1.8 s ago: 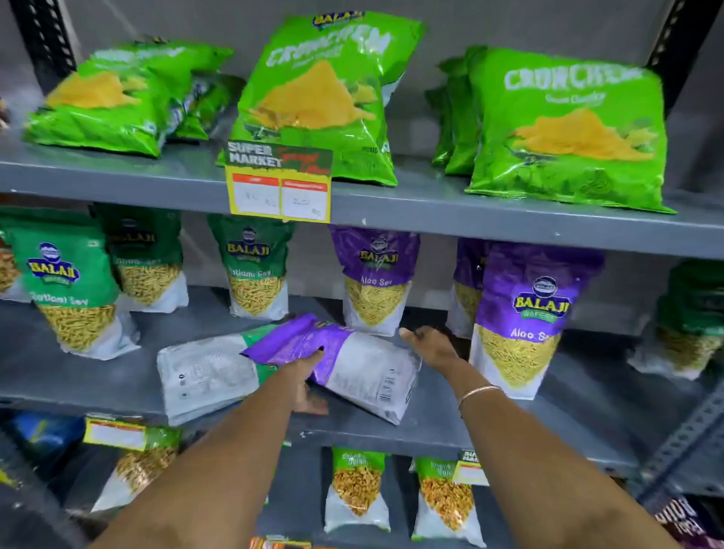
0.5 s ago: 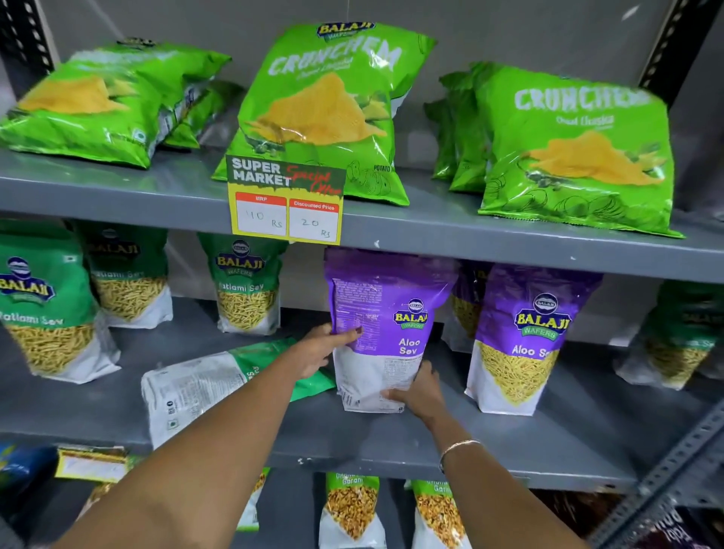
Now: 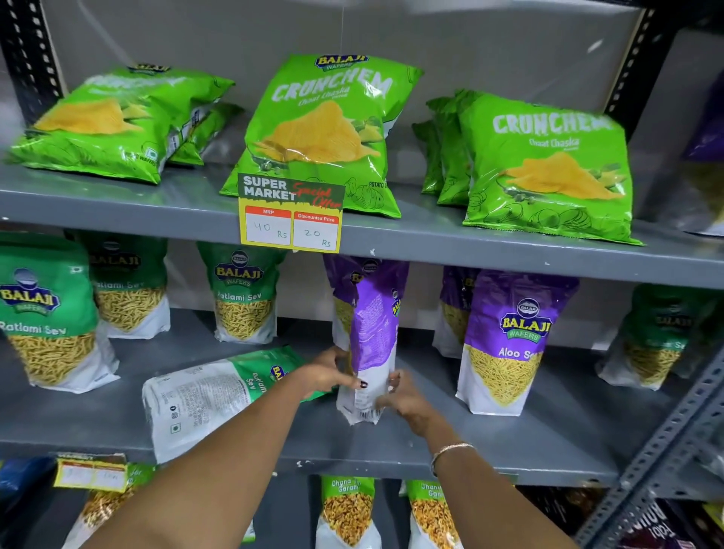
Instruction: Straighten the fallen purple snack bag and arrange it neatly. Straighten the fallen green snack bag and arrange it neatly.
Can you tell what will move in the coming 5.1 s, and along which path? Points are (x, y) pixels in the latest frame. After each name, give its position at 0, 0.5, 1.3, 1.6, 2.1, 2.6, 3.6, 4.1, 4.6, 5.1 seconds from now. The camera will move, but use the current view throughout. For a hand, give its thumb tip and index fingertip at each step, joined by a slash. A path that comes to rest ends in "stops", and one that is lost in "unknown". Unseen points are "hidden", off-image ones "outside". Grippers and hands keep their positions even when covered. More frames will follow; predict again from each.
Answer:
green Ratlami Sev snack bag: (221, 396) (221, 396) (221, 396) (236, 394) (180, 396) (163, 317) (190, 325) (207, 328) (217, 329) (218, 322)
left hand: (362, 384)/(357, 360) (352, 369)/(348, 353) (356, 378)/(338, 351) (285, 355)/(259, 343) (190, 389)/(188, 386) (182, 369)/(186, 342) (196, 357)/(206, 357) (208, 357)/(213, 339) (223, 361)/(212, 325) (208, 368)/(202, 344)
right hand: (371, 409)/(380, 388) (359, 397)/(385, 374) (395, 386)/(393, 360) (382, 400)/(394, 403) (272, 380)/(266, 384) (236, 301)/(249, 294) (176, 387)/(235, 361) (215, 395)/(249, 363) (212, 384)/(256, 357) (233, 378)/(260, 351)

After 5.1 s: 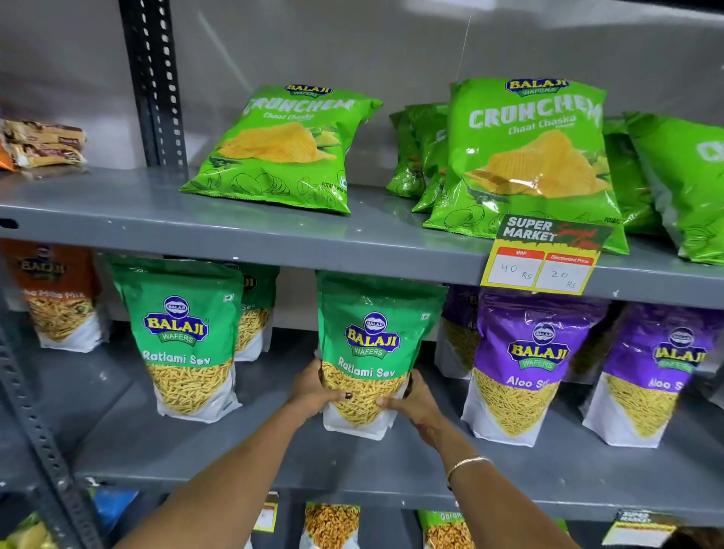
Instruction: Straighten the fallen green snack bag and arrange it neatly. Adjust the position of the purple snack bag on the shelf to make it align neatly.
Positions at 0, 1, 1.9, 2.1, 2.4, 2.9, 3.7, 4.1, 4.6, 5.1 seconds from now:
purple Aloo Sev snack bag: (525, 368) (525, 368) (525, 368) (525, 368) (525, 368) (525, 368) (525, 368) (525, 368) (525, 368) (540, 384)
green Ratlami Sev snack bag: (370, 353) (366, 352) (366, 352) (366, 352) (366, 352) (370, 353) (370, 389) (371, 385) (346, 386) (346, 386)
green Ratlami Sev snack bag: (183, 340) (190, 339) (162, 379) (165, 377) (155, 383) stops
left hand: (345, 398)/(328, 371) (170, 397)/(162, 373) (143, 446)/(137, 412) (138, 459)/(137, 417) (167, 482)/(126, 507) (354, 410)/(337, 386) (351, 453)/(330, 424) (340, 482)/(311, 465) (487, 439)/(448, 420) (549, 437)/(501, 404)
right hand: (378, 411)/(395, 380) (185, 399)/(220, 367) (165, 441)/(208, 400) (163, 445)/(217, 401) (271, 431)/(327, 401) (376, 408)/(393, 390) (393, 455)/(398, 423) (395, 449)/(414, 415) (528, 421)/(560, 400) (553, 439)/(533, 402)

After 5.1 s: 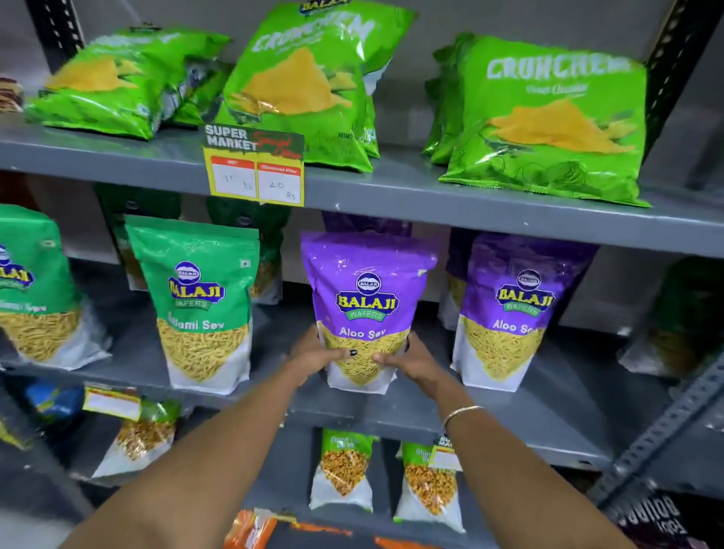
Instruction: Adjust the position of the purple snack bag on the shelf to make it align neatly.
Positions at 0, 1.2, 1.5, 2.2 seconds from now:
purple Aloo Sev snack bag: (365, 314) (361, 332) stops
purple Aloo Sev snack bag: (512, 314) (512, 314) (498, 318) (519, 347)
left hand: (360, 360)/(345, 335) (430, 397)/(418, 406) (496, 356)/(461, 324) (509, 400)/(488, 361)
right hand: (372, 365)/(381, 337) (492, 373)/(539, 364) (511, 360)/(525, 336) (545, 413)/(538, 375)

